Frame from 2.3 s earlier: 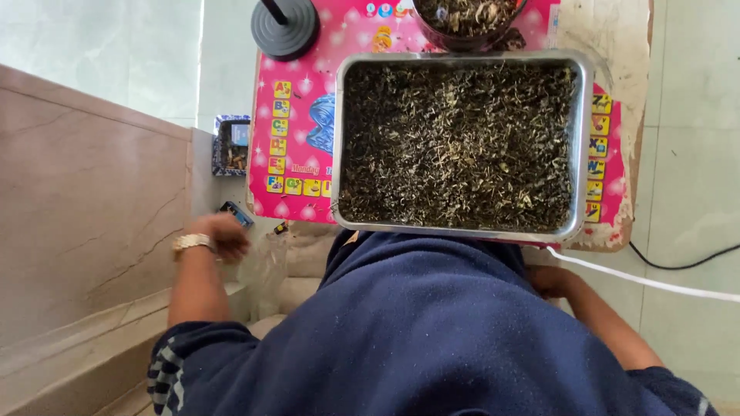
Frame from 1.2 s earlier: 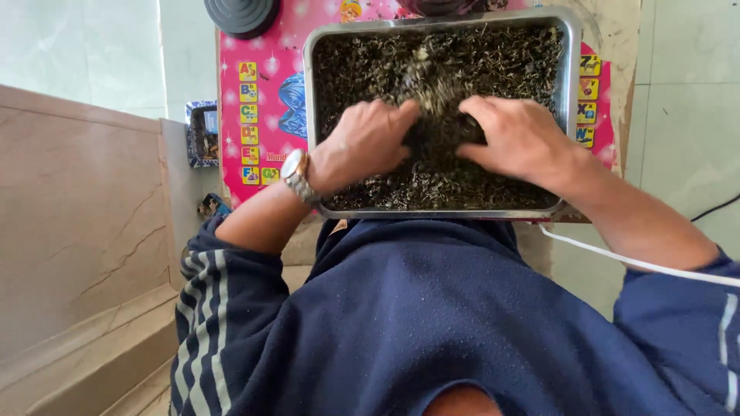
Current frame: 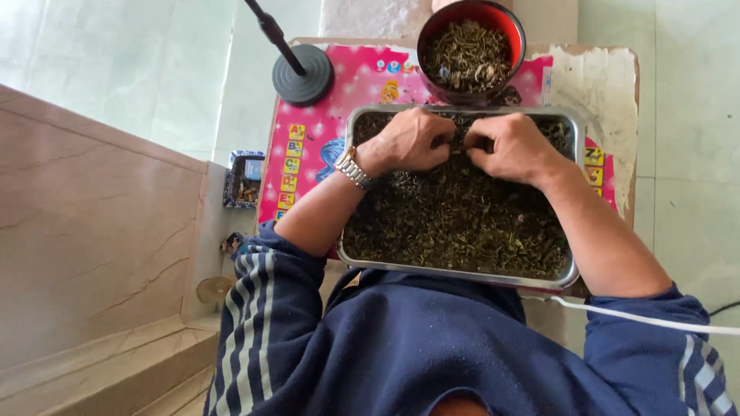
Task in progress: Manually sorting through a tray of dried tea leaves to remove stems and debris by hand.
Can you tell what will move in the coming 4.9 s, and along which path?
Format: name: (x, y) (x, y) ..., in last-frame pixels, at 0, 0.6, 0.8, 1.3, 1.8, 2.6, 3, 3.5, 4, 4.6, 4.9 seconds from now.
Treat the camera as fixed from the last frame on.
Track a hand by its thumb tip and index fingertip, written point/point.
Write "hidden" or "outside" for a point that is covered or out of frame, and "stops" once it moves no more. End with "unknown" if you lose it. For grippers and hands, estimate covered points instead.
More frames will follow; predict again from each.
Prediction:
left hand: (448, 152)/(441, 145) (448, 149)/(441, 144) (443, 142)/(432, 145) (452, 78)/(444, 87) (442, 162)/(439, 155) (446, 168)/(445, 160) (442, 164)/(442, 166) (426, 134)/(428, 135) (422, 143)/(425, 140) (444, 171)/(460, 154) (425, 157)/(436, 159)
right hand: (465, 151)/(467, 149) (474, 124)/(471, 131) (494, 55)/(488, 67) (473, 146)/(469, 134) (469, 156)/(475, 150) (508, 113)/(507, 113) (507, 113)/(515, 113) (509, 134)/(513, 134) (496, 77)/(517, 95) (473, 177)/(465, 142) (500, 147)/(495, 135)

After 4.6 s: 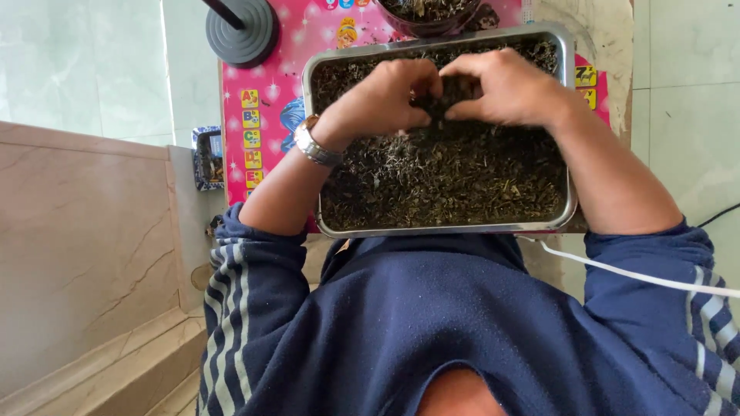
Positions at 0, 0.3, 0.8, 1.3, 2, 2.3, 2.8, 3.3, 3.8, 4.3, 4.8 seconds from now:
left hand: (420, 117)/(435, 93) (395, 104)/(408, 104) (413, 119)/(414, 124) (399, 104)/(414, 114) (405, 64)/(398, 75) (405, 59)/(411, 67) (417, 13)/(408, 27) (423, 1)/(414, 18) (415, 82)/(418, 96) (419, 83)/(414, 91) (423, 97)/(423, 95)
right hand: (454, 119)/(440, 79) (481, 79)/(473, 65) (453, 114)/(445, 108) (470, 99)/(467, 91) (477, 94)/(474, 86) (477, 92)/(478, 78) (497, 167)/(432, 172) (608, 314)/(527, 280) (533, 77)/(519, 73) (497, 63)/(500, 68) (494, 64)/(489, 72)

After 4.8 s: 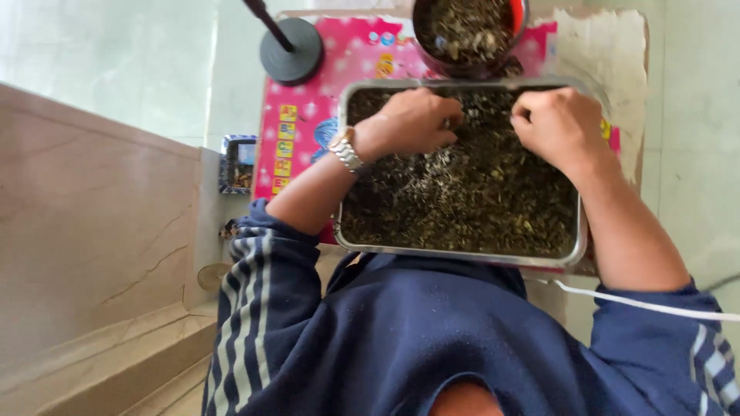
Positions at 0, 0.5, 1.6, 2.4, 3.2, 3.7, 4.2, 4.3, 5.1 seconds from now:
dried tea leaves: (465, 171) (455, 173) (452, 177) (444, 182) (448, 183) (451, 184) (448, 187) (446, 183) (455, 172)
left hand: (451, 133)/(452, 131) (458, 139)/(450, 131) (456, 145)/(442, 131) (460, 143)/(464, 138) (455, 155)/(460, 144) (463, 134)/(466, 127) (454, 160)/(453, 139) (453, 157)/(456, 140) (424, 139)/(438, 144)
right hand: (519, 112)/(513, 119) (502, 129)/(503, 131) (462, 157)/(470, 129) (471, 133)/(467, 123) (464, 162)/(471, 148) (471, 133)/(472, 131) (467, 149)/(472, 141) (461, 148)/(465, 142) (485, 126)/(475, 117)

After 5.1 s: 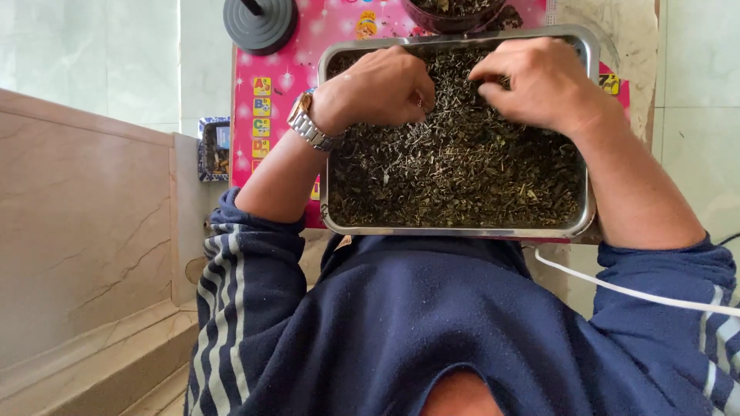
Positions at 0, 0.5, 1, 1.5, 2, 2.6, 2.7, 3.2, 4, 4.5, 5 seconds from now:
left hand: (416, 107)/(431, 111) (421, 113)/(425, 117) (425, 91)/(427, 97) (430, 53)/(430, 45) (415, 79)/(426, 86) (402, 79)/(407, 85) (406, 86)/(410, 87) (442, 43)/(439, 36) (450, 114)/(452, 89) (452, 86)/(449, 78) (451, 87)/(449, 82)
right hand: (482, 88)/(471, 78) (468, 113)/(465, 104) (470, 103)/(475, 106) (467, 89)/(467, 90) (479, 96)/(480, 88) (478, 83)/(477, 83) (475, 81)/(476, 81) (474, 90)/(473, 88) (452, 120)/(452, 106) (462, 77)/(462, 76) (495, 26)/(492, 31)

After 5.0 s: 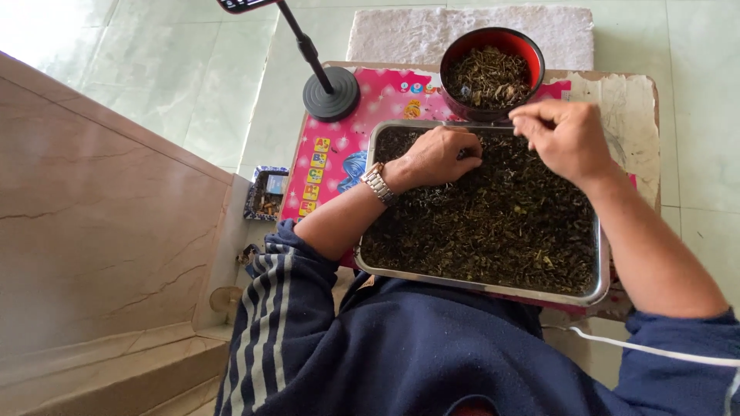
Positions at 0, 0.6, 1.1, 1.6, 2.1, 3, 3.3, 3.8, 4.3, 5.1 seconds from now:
left hand: (478, 162)/(476, 157) (477, 160)/(462, 141) (476, 185)/(472, 172) (472, 173)/(484, 159) (438, 166)/(448, 171) (477, 167)/(477, 166) (477, 170)/(470, 168) (490, 166)/(489, 164) (463, 102)/(467, 112) (467, 163)/(474, 167)
right hand: (516, 120)/(513, 122) (493, 176)/(505, 165) (484, 186)/(484, 177) (493, 168)/(491, 161) (504, 162)/(502, 146) (491, 167)/(488, 162) (488, 168)/(489, 162) (483, 178)/(488, 168) (489, 171)/(489, 168) (503, 168)/(495, 160)

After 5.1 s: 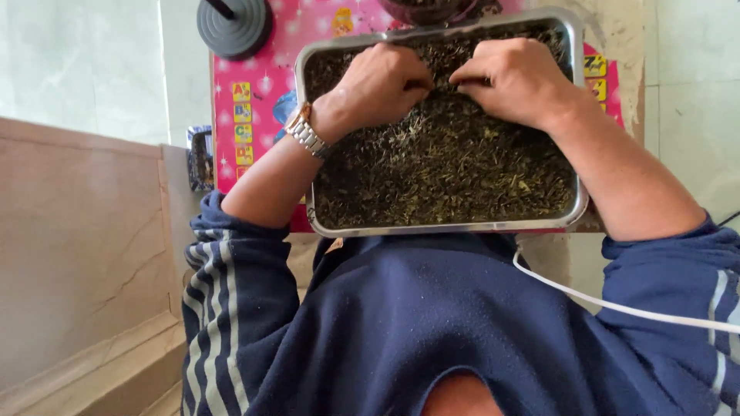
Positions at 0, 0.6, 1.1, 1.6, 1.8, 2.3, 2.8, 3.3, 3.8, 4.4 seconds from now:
dried tea leaves: (442, 127) (440, 132) (440, 137) (442, 140) (439, 136) (438, 138) (438, 132) (434, 135) (438, 141) (438, 142)
left hand: (419, 88)/(427, 92) (417, 112)/(417, 121) (428, 104)/(421, 101) (430, 100)/(422, 91) (428, 108)/(418, 103) (409, 140)/(398, 114) (389, 134)/(415, 83) (398, 99)/(410, 106) (417, 97)/(408, 98) (448, 59)/(448, 55)
right hand: (463, 85)/(452, 77) (447, 105)/(446, 94) (454, 98)/(458, 95) (459, 71)/(460, 73) (461, 22)/(461, 30) (464, 101)/(466, 73) (469, 131)/(460, 59) (455, 86)/(444, 72) (449, 117)/(446, 95) (454, 94)/(454, 88)

